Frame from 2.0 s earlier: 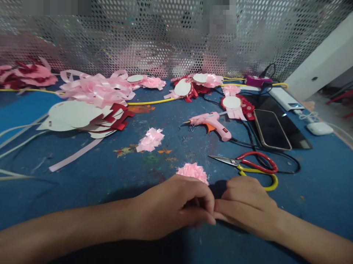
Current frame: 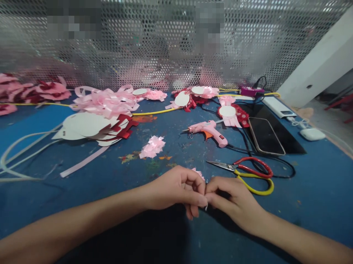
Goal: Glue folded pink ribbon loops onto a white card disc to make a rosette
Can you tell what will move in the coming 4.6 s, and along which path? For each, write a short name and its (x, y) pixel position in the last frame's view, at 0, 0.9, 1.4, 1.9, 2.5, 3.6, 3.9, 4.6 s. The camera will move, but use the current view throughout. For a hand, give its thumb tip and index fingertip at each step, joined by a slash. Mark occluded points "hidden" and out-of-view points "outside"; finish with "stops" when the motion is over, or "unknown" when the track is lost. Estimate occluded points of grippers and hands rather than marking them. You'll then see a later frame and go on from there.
left hand: (213, 204)/(203, 202) (211, 212)/(201, 208) (211, 198)/(202, 199) (208, 177)/(209, 183) (205, 181)/(213, 179) (206, 196)/(221, 204) (210, 191)/(224, 204) (173, 150)/(170, 150)
right hand: (203, 196)/(205, 205) (203, 204)/(204, 210) (205, 191)/(207, 200) (207, 182)/(210, 198) (205, 179)/(216, 201) (206, 193)/(226, 217) (206, 193)/(227, 219) (219, 172)/(239, 192)

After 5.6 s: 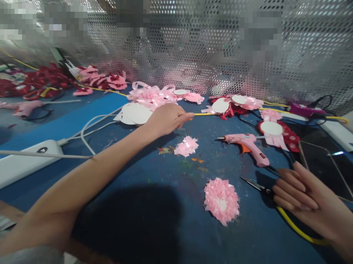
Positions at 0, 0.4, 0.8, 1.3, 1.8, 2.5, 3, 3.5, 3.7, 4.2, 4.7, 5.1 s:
pink hot glue gun: (245, 143) (245, 143) (245, 143) (245, 143) (245, 143) (244, 140) (266, 125) (248, 169) (244, 167) (241, 167) (240, 160) (249, 140)
small pink ribbon piece: hidden hidden hidden (218, 160) (220, 157) (218, 158) (213, 154) (206, 140) (208, 142) (210, 144) (209, 145) (213, 149)
left hand: (191, 117)/(186, 127) (191, 141)/(189, 141) (196, 129)/(197, 130) (219, 160)/(224, 163) (224, 157)/(218, 158) (223, 159)/(217, 149) (220, 155)/(209, 139) (211, 140)/(200, 128) (211, 142)/(201, 129) (211, 145)/(203, 132) (212, 146)/(204, 132) (215, 149)/(208, 134)
right hand: (294, 161)/(304, 191) (294, 161)/(301, 191) (290, 160)/(299, 189) (305, 154)/(317, 171) (279, 157)/(280, 164) (261, 152)/(264, 154) (261, 142)/(267, 135) (247, 162)/(240, 161) (245, 162)/(240, 164) (245, 162)/(242, 167) (244, 158)/(241, 160) (245, 146)/(257, 147)

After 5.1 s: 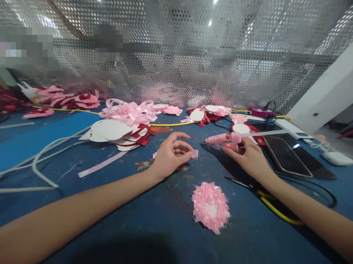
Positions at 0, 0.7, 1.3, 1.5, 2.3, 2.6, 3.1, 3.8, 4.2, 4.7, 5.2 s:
small pink ribbon piece: (195, 154) (219, 161) (221, 168) (222, 170) (226, 169) (226, 169) (226, 170) (223, 174) (224, 175) (222, 169) (223, 169)
left hand: (196, 153)/(188, 140) (223, 160)/(211, 146) (223, 170)/(212, 155) (223, 171)/(213, 157) (221, 170)/(225, 169) (221, 171)/(225, 170) (224, 170)/(227, 173) (216, 174)/(221, 170) (211, 176)/(219, 175) (218, 170)/(216, 164) (219, 170)/(218, 166)
right hand: (224, 147)/(234, 146) (234, 166)/(233, 170) (228, 170)/(227, 173) (228, 172)/(225, 175) (230, 170)/(229, 174) (232, 171)/(239, 172) (231, 172)/(235, 171) (231, 175)/(230, 175) (230, 177)/(228, 179) (227, 173)/(226, 168) (228, 170)/(225, 170)

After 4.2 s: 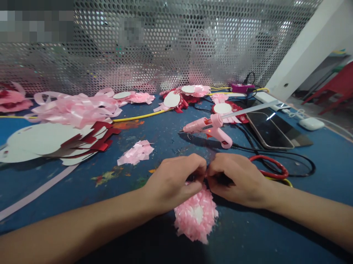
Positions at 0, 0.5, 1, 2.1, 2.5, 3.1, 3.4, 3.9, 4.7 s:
small pink ribbon piece: (206, 175) (203, 167) (204, 167) (205, 171) (205, 170) (205, 169) (204, 167) (202, 163) (203, 167)
left hand: (192, 177)/(200, 176) (198, 169)/(194, 163) (199, 170)/(197, 165) (200, 172)/(201, 167) (200, 177)/(205, 178) (204, 176)/(207, 163) (197, 170)/(203, 160) (196, 162)/(196, 154) (201, 167)/(198, 154)
right hand: (214, 174)/(210, 180) (209, 171)/(207, 166) (209, 167)/(207, 169) (208, 170)/(208, 172) (209, 174)/(210, 175) (211, 172)/(208, 172) (206, 172)/(205, 172) (208, 164)/(208, 167) (209, 167)/(208, 169)

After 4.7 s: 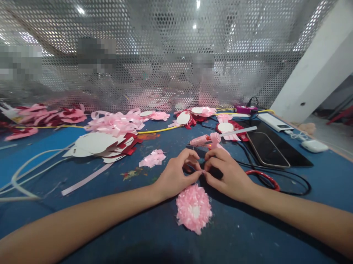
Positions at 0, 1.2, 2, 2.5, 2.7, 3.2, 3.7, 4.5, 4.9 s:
small pink ribbon piece: (203, 172) (204, 174) (203, 170) (199, 171) (180, 165) (180, 165) (180, 163) stops
left hand: (201, 172)/(199, 161) (200, 176)/(203, 167) (205, 182)/(208, 160) (197, 173)/(199, 170) (180, 159)/(183, 162) (182, 167)/(180, 149) (191, 178)/(193, 167) (203, 212)/(195, 205) (204, 220)/(194, 219)
right hand: (207, 173)/(207, 174) (207, 176)/(206, 173) (206, 171)/(206, 174) (206, 170)/(212, 173) (206, 170)/(212, 175) (205, 170)/(210, 175) (203, 173)/(210, 180) (204, 195)/(210, 204) (204, 205)/(211, 214)

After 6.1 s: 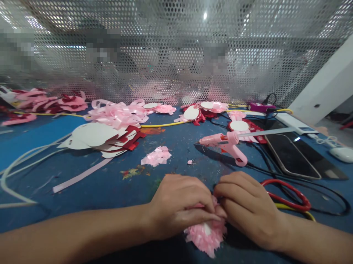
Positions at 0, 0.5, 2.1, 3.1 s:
left hand: (224, 222)/(214, 217) (226, 249)/(214, 246) unknown
right hand: (221, 205)/(218, 212) (221, 231)/(226, 235) (218, 232)/(227, 232) (224, 191)/(230, 205)

